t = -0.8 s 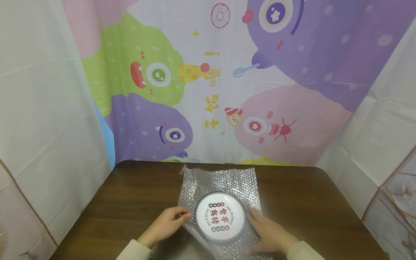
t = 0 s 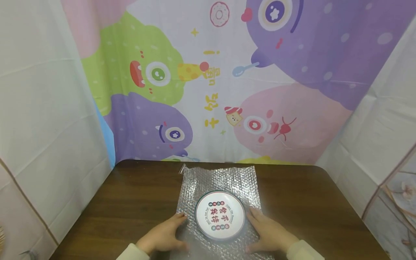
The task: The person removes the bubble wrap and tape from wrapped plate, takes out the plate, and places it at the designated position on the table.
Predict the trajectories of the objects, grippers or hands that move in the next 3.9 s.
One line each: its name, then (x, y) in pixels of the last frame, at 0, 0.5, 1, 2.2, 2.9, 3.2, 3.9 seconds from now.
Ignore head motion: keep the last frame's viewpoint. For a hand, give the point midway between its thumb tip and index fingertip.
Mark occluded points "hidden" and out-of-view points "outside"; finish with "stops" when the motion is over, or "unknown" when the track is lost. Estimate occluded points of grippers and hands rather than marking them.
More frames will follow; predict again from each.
white plate with blue rim and red characters: (220, 215) (220, 215) (220, 215) (220, 215) (220, 215) (219, 215) (229, 207)
left hand: (187, 227) (189, 229) (196, 223) unknown

